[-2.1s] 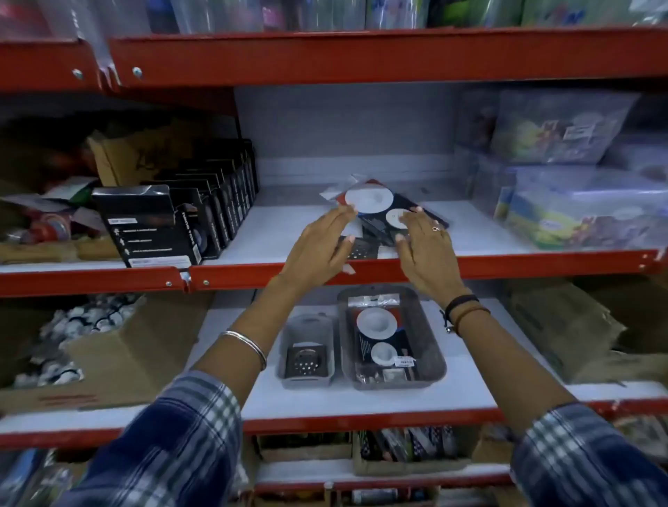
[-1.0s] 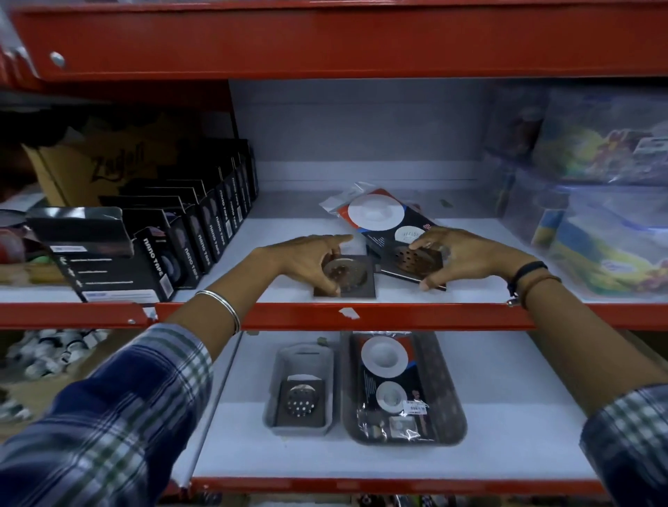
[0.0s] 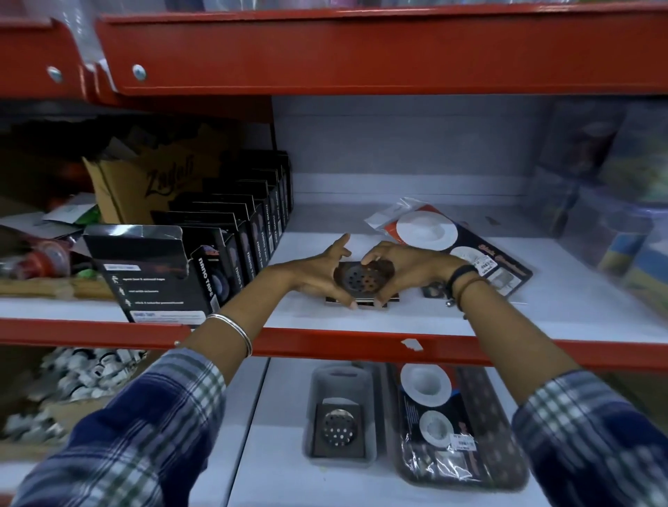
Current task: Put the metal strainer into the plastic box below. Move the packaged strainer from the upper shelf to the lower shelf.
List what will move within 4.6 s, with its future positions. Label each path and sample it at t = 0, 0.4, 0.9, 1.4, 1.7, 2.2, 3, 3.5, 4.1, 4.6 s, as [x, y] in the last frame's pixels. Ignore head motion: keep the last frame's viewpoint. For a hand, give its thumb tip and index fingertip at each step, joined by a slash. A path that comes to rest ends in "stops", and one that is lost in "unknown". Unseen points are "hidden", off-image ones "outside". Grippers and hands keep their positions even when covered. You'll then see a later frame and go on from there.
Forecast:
square metal drain strainer: [363, 279] [356, 283] [365, 287] [365, 287] [365, 287] [365, 287] [354, 285] [357, 269] [339, 414] [333, 420]
square metal drain strainer: [362, 301] [357, 304] hidden hidden hidden hidden hidden [344, 296] stops
packaged white strainer set: [451, 249] [451, 249] [449, 250] [450, 232] [456, 248] [473, 277] stops
left hand: [356, 310]/[345, 236] [341, 311]/[347, 248] [421, 264]/[399, 226] [434, 235]/[408, 221] [437, 256]/[427, 258] [447, 294]/[436, 288] [319, 302]/[306, 261] [317, 302]/[305, 259] stops
right hand: [373, 302]/[363, 269] [360, 308]/[352, 274] [464, 242]/[474, 219] [493, 247]/[501, 255] [491, 261]/[501, 272] [520, 296]/[523, 299] [361, 311]/[363, 258] [361, 303]/[363, 243] [339, 452]/[342, 405] [340, 444]/[343, 397]

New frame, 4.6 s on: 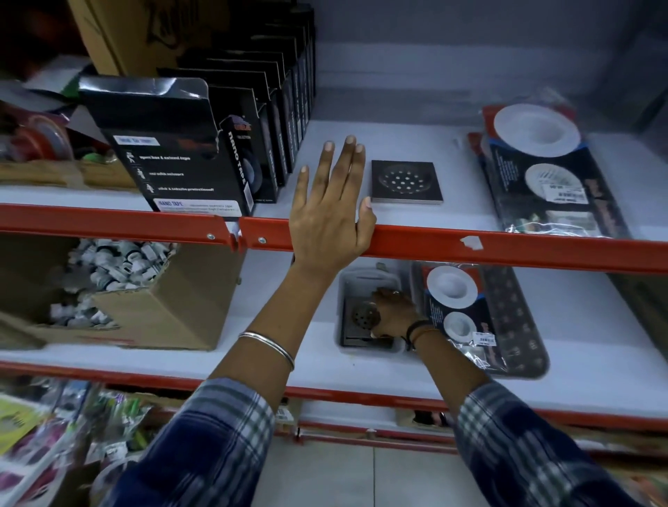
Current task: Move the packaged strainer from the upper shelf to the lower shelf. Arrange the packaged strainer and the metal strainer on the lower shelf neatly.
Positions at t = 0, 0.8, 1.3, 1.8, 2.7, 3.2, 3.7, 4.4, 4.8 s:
square metal drain strainer: [364, 317] [379, 330] [379, 330] hidden hidden hidden hidden hidden hidden
square metal drain strainer: [405, 182] [403, 178] [451, 210] [365, 303] [375, 321] stops
packaged white strainer set: [548, 167] [548, 167] [548, 167] [548, 167] [548, 167] [558, 167] [609, 132] [531, 410] [500, 346]
left hand: [362, 195]/[353, 147] [363, 198]/[354, 149] [363, 195]/[355, 149] [359, 196]/[348, 150] [391, 188]/[373, 145] [541, 199]/[506, 186] [544, 189]/[538, 163] [478, 476]/[473, 473] [459, 387]/[445, 360]
right hand: [371, 336]/[373, 297] [401, 204]/[403, 160] [442, 263]/[431, 184] [362, 334]/[365, 287] [450, 307]/[449, 272] [606, 196]/[624, 199] [661, 176]/outside [582, 477]/[576, 456] [535, 394]/[546, 386]

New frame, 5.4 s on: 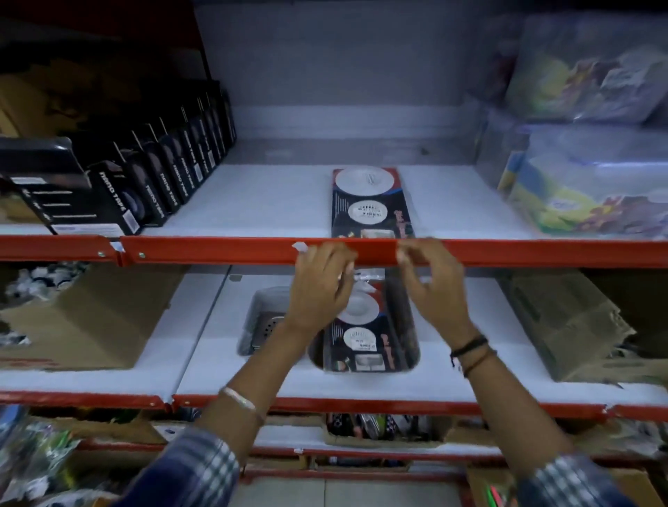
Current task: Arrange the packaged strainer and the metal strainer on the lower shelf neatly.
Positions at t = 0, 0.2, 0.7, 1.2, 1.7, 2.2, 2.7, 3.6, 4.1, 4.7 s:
square metal drain strainer: [270, 329] [270, 329] [270, 329] [270, 329] [270, 329] [278, 329] [279, 341] stops
packaged white strainer set: [368, 203] [369, 202] [358, 198] [351, 383] [359, 322] [359, 324] [363, 331] [362, 329] [357, 315] [353, 315]
left hand: [348, 260]/[350, 254] [332, 201]/[314, 196] [321, 233]/[322, 219] [318, 437]/[305, 422] [327, 353]/[332, 338] [267, 336]/[269, 316] [268, 353]/[276, 312] [335, 342]/[326, 335] [344, 343]/[329, 322] [258, 373]/[269, 369]
right hand: [402, 252]/[399, 244] [408, 206]/[425, 198] [401, 218]/[417, 211] [400, 419]/[406, 410] [391, 342]/[400, 340] [310, 320]/[318, 299] [278, 352]/[279, 310] [359, 328]/[381, 313] [364, 338]/[388, 311] [342, 366]/[350, 370]

